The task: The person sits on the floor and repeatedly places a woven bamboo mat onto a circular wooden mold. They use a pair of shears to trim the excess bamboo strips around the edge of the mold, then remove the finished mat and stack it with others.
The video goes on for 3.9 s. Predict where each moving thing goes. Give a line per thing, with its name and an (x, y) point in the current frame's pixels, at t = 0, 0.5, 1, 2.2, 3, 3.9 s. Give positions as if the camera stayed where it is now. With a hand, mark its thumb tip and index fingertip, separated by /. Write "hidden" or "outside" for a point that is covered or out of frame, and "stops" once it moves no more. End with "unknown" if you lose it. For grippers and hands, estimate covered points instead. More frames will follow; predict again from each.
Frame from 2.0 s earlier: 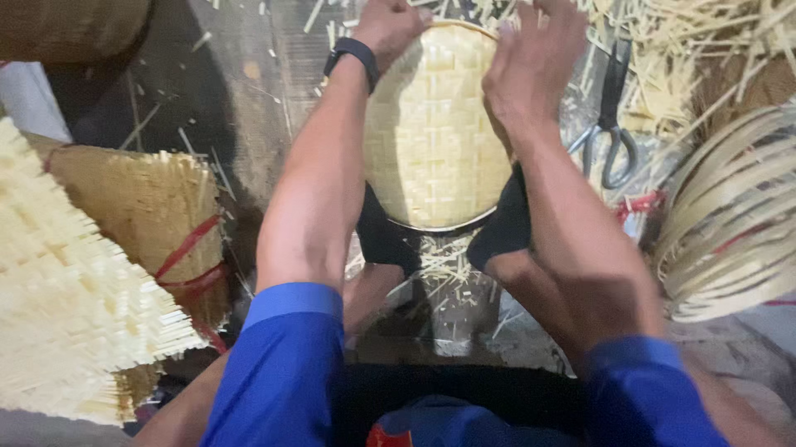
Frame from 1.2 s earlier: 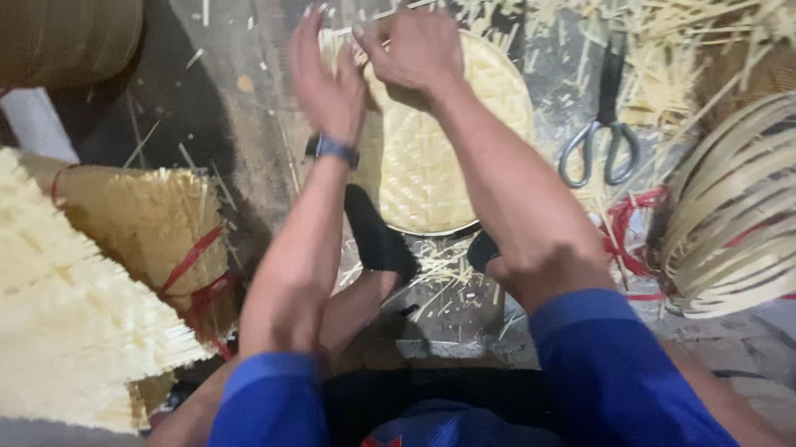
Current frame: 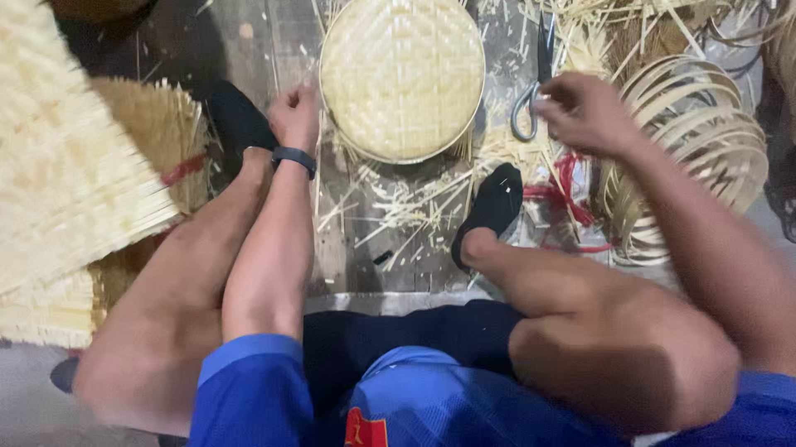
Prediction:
round wooden mold: hidden hidden (421, 101) (426, 118) (417, 110) (418, 108)
woven bamboo mat: (402, 75) (401, 40) (422, 100) (426, 116) (418, 108) (419, 107)
metal shears: (542, 79) (542, 79) (542, 79) (540, 92) (501, 99) (505, 113)
bamboo hoop: (402, 77) (401, 37) (422, 100) (426, 117) (417, 108) (419, 107)
left hand: (306, 85)/(303, 90) (284, 66)/(306, 57) (336, 88)/(334, 98) (469, 100)/(412, 68) (462, 122)/(427, 66) (463, 131)/(433, 70)
right hand: (539, 112)/(547, 97) (529, 34)/(498, 44) (507, 74)/(509, 66) (529, 133)/(554, 117) (508, 117)/(525, 109) (504, 136)/(525, 119)

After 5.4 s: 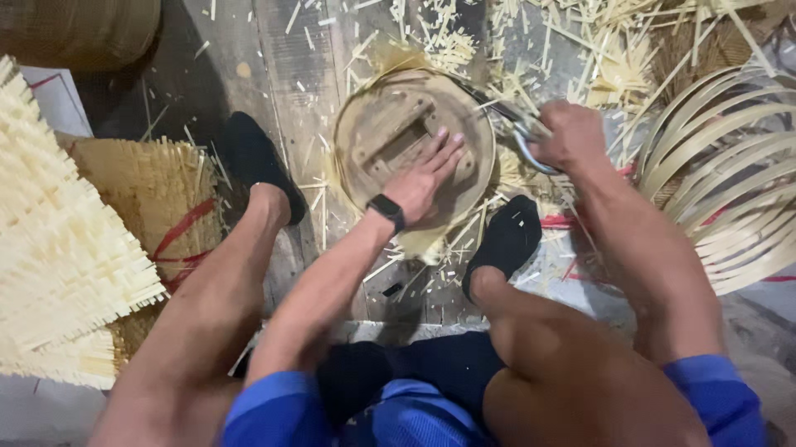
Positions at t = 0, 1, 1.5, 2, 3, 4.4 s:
left hand: (435, 203)/(462, 145) (456, 205)/(442, 144) (429, 219)/(443, 162) (443, 166)/(408, 116) (446, 199)/(444, 126) (451, 190)/(428, 144)

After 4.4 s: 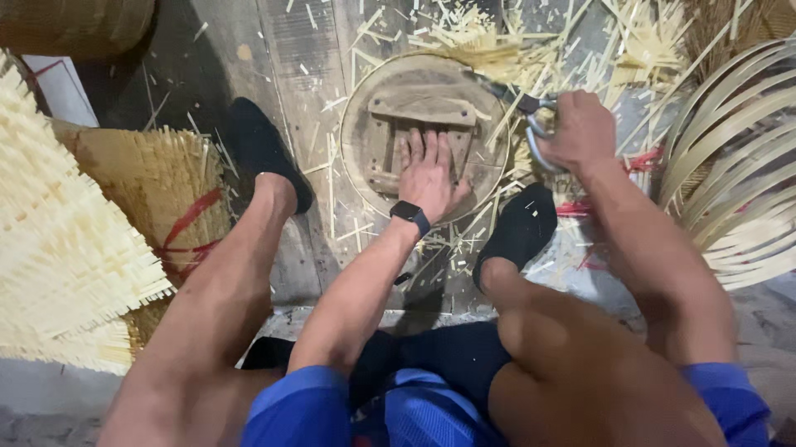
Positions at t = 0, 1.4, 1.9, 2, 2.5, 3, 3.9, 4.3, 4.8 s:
round wooden mold: (425, 137) (420, 147) (421, 151) (424, 148) (418, 149) (427, 153) (422, 146) (444, 124) (440, 124)
woven bamboo mat: (425, 137) (420, 147) (421, 151) (424, 148) (418, 149) (428, 152) (422, 146) (444, 123) (440, 124)
metal shears: (525, 104) (551, 94) (576, 84) (632, 75) (639, 104) (614, 63) stops
bamboo hoop: (425, 137) (420, 147) (421, 151) (424, 148) (418, 149) (428, 152) (422, 146) (444, 123) (440, 124)
left hand: (464, 179)/(439, 131) (429, 193)/(443, 149) (421, 205)/(445, 162) (420, 214)/(442, 164) (430, 210)/(438, 165) (451, 73)/(446, 57) (350, 119)/(346, 121) (381, 169)/(372, 176) (424, 202)/(419, 203)
right hand: (535, 127)/(565, 105) (556, 115)/(579, 113) (569, 89)/(588, 87) (606, 77)/(610, 110) (621, 99)/(640, 105) (528, 133)/(539, 120) (494, 176)/(502, 172) (527, 148)/(539, 132) (514, 157)/(522, 159)

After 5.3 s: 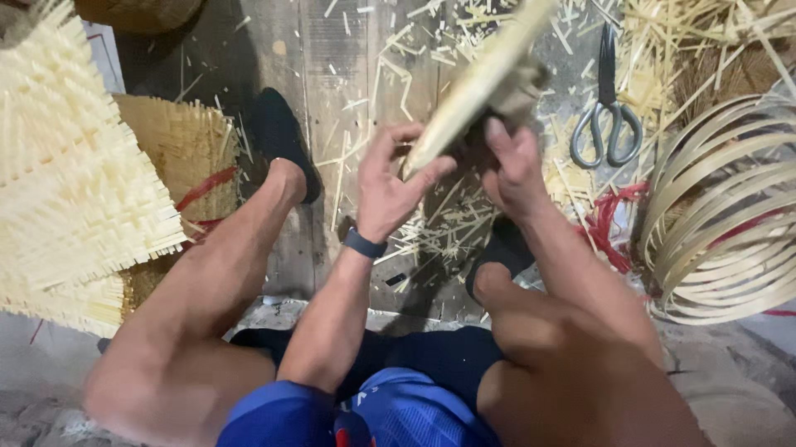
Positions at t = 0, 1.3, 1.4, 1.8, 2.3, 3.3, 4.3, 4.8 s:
round wooden mold: (504, 93) (458, 111) (453, 113) hidden hidden (366, 111) hidden hidden
woven bamboo mat: (65, 168) outside outside (394, 97) (416, 111) (456, 98) (392, 103) (397, 98)
left hand: (448, 167)/(420, 138) (82, 81)/(70, 78) (18, 61)/(35, 71) (434, 169)/(457, 142) (352, 127)/(316, 106) (384, 179)/(376, 169) (325, 138)/(308, 139) (314, 114)/(261, 97)
right hand: (494, 127)/(472, 110) (532, 143)/(512, 133) (507, 159)/(507, 144) (549, 155)/(526, 137) (492, 141)/(499, 140) (417, 182)/(419, 139) (696, 264)/(739, 268) (664, 283)/(670, 275)

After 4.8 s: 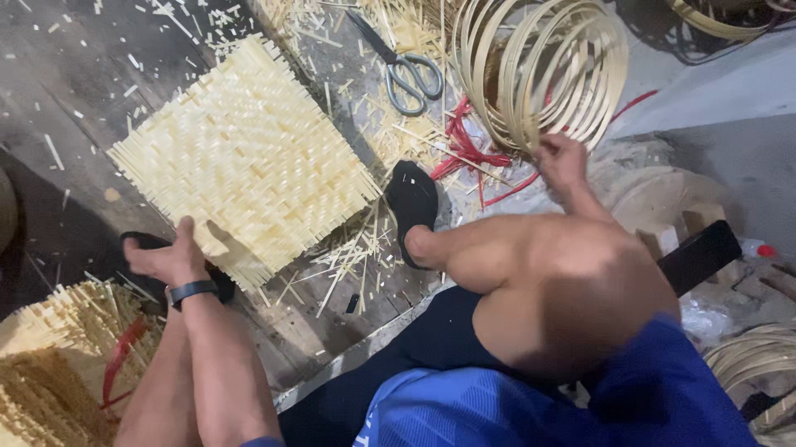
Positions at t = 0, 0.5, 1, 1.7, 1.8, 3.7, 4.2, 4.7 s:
woven bamboo mat: (245, 161) (256, 186) (256, 186) (256, 186) (256, 186) (256, 186) (260, 187) (243, 186)
bamboo hoop: (560, 81) (633, 41) (303, 138) (227, 167) (230, 167) (285, 177) (278, 178) (264, 184)
left hand: (184, 222)/(126, 241) (190, 172)/(147, 162) (122, 196)/(149, 169) (87, 235)/(116, 232) (103, 238)/(133, 233) (230, 229)/(223, 228) unknown
right hand: (538, 147)/(537, 139) (711, 56)/(702, 69) outside/(426, 2) (319, 46)/(296, 40) (314, 75)/(289, 50) (338, 121)/(338, 117) (305, 260)/(270, 236) (248, 149)/(235, 134)

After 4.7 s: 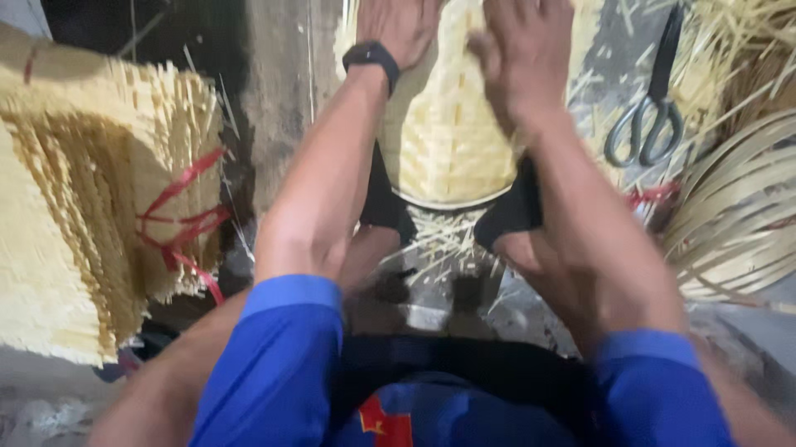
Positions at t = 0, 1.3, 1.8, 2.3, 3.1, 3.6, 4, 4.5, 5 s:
round wooden mold: hidden hidden hidden hidden hidden (491, 102) (477, 128) (487, 142) (477, 148)
woven bamboo mat: (450, 99) (452, 113) (458, 130) (458, 151) (464, 133) (516, 150) (501, 173) (516, 188) (505, 186)
bamboo hoop: (450, 97) (453, 110) (461, 112) (461, 116) (455, 100) (491, 102) (477, 128) (487, 142) (477, 148)
left hand: outside/(425, 4) (338, 54)/(331, 55) (359, 70)/(365, 74) (361, 75)/(360, 77) (332, 65)/(332, 63) (317, 56)/(363, 70) (468, 146)/(412, 115) (432, 156)/(436, 100) (536, 134)/(461, 93)
right hand: (483, 52)/(492, 20) (367, 33)/(398, 14) (382, 66)/outside (400, 218)/(388, 188) (577, 96)/(544, 108) (633, 108)/(591, 95) (508, 130)/(541, 76) (499, 155)/(518, 108) (620, 148)/(673, 141)

